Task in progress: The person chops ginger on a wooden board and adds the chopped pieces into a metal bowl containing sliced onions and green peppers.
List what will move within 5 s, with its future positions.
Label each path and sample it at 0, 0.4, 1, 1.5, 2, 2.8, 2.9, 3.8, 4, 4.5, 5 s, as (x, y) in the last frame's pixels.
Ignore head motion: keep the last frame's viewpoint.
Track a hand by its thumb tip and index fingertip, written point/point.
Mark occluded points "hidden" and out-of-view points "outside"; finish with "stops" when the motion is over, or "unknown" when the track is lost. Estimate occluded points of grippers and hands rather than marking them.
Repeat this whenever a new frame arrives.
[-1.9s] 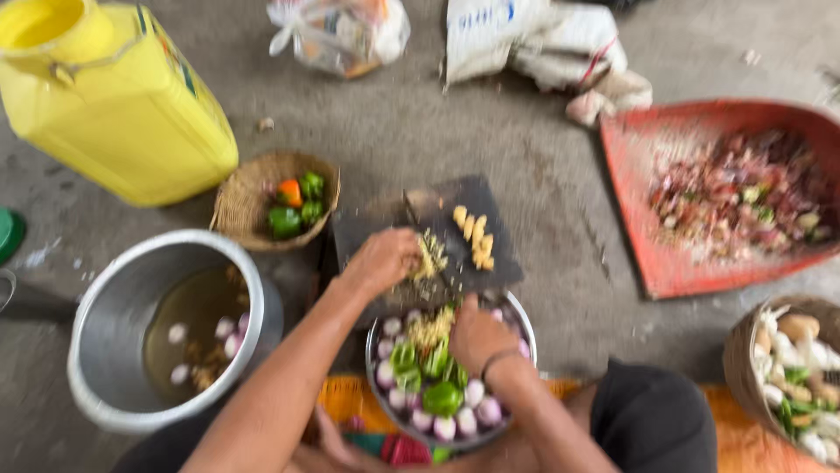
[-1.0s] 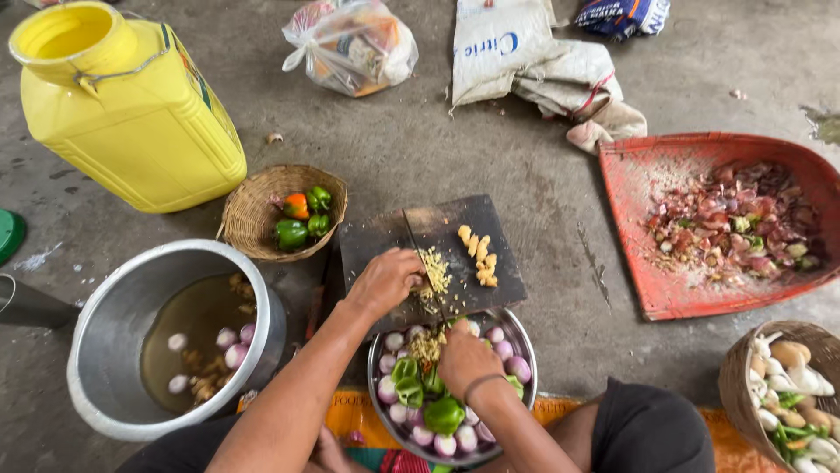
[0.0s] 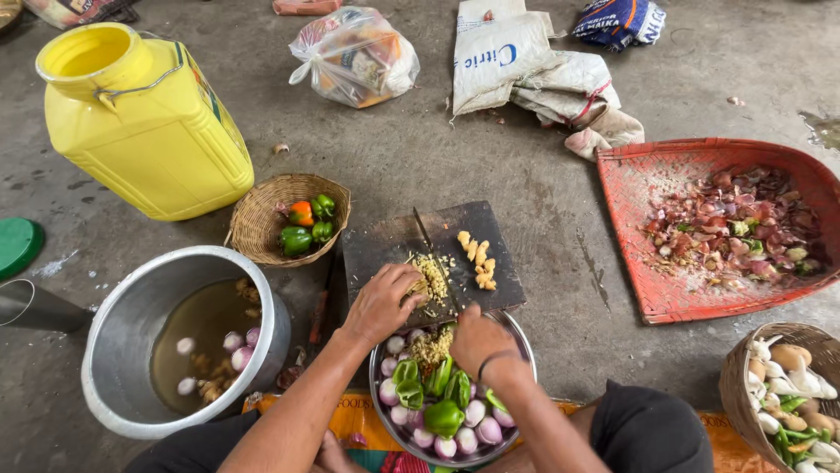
long dark kitchen knife: (440, 268) (440, 272) (457, 268) (427, 271) (428, 260) (419, 268) (419, 281) (408, 284) (410, 284) (421, 282) (429, 278)
left hand: (421, 296)/(418, 275) (417, 300)/(417, 287) (412, 303)/(413, 279) (410, 285)/(416, 272) (408, 279)/(412, 275) (412, 289)/(412, 280) (414, 291)/(413, 275) (393, 298)/(398, 289) (394, 298)/(399, 287) (400, 281)/(396, 276) (391, 246)/(399, 243)
right hand: (462, 326)/(476, 322) (459, 345)/(472, 333) (487, 334)/(500, 329) (456, 341)/(468, 333) (454, 334)/(469, 323) (440, 351)/(458, 333) (434, 344)/(455, 336) (443, 356)/(448, 347) (441, 364)/(450, 351) (442, 356)/(456, 349) (452, 353)/(469, 347)

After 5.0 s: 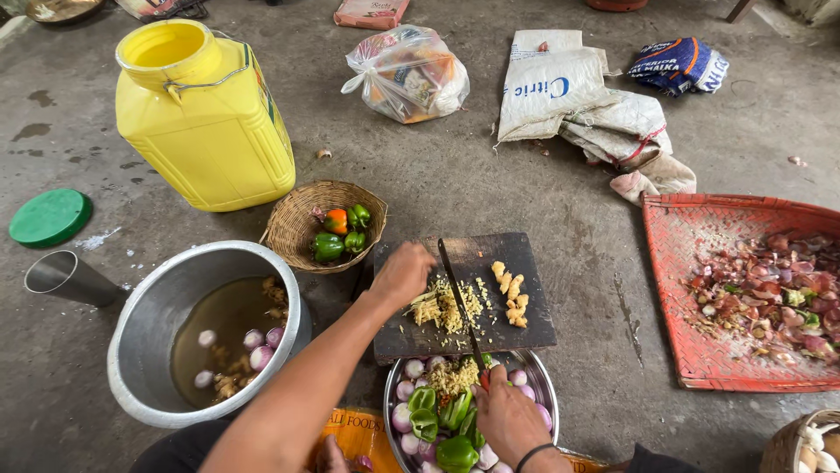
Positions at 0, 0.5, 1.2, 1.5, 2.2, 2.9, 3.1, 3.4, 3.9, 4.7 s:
long dark kitchen knife: (462, 307) (441, 312) (433, 315) (431, 312) (431, 303) (446, 312) (449, 305) (443, 299) (436, 302) (429, 303)
left hand: (427, 268)/(435, 266) (422, 311)/(428, 308) (418, 313)/(426, 311) (419, 313)/(424, 312) (414, 315)/(421, 315) (410, 320)/(422, 316) (415, 315)/(427, 312) (421, 315)/(427, 315) (422, 315)/(427, 314) (411, 317)/(417, 315)
right hand: (478, 389)/(495, 386) (474, 398)/(481, 384) (459, 404)/(469, 389) (457, 401)/(465, 390) (456, 385)/(466, 373) (480, 379)/(489, 365) (479, 387)/(489, 372) (472, 385)/(485, 366) (455, 390)/(470, 374) (454, 395)/(466, 368)

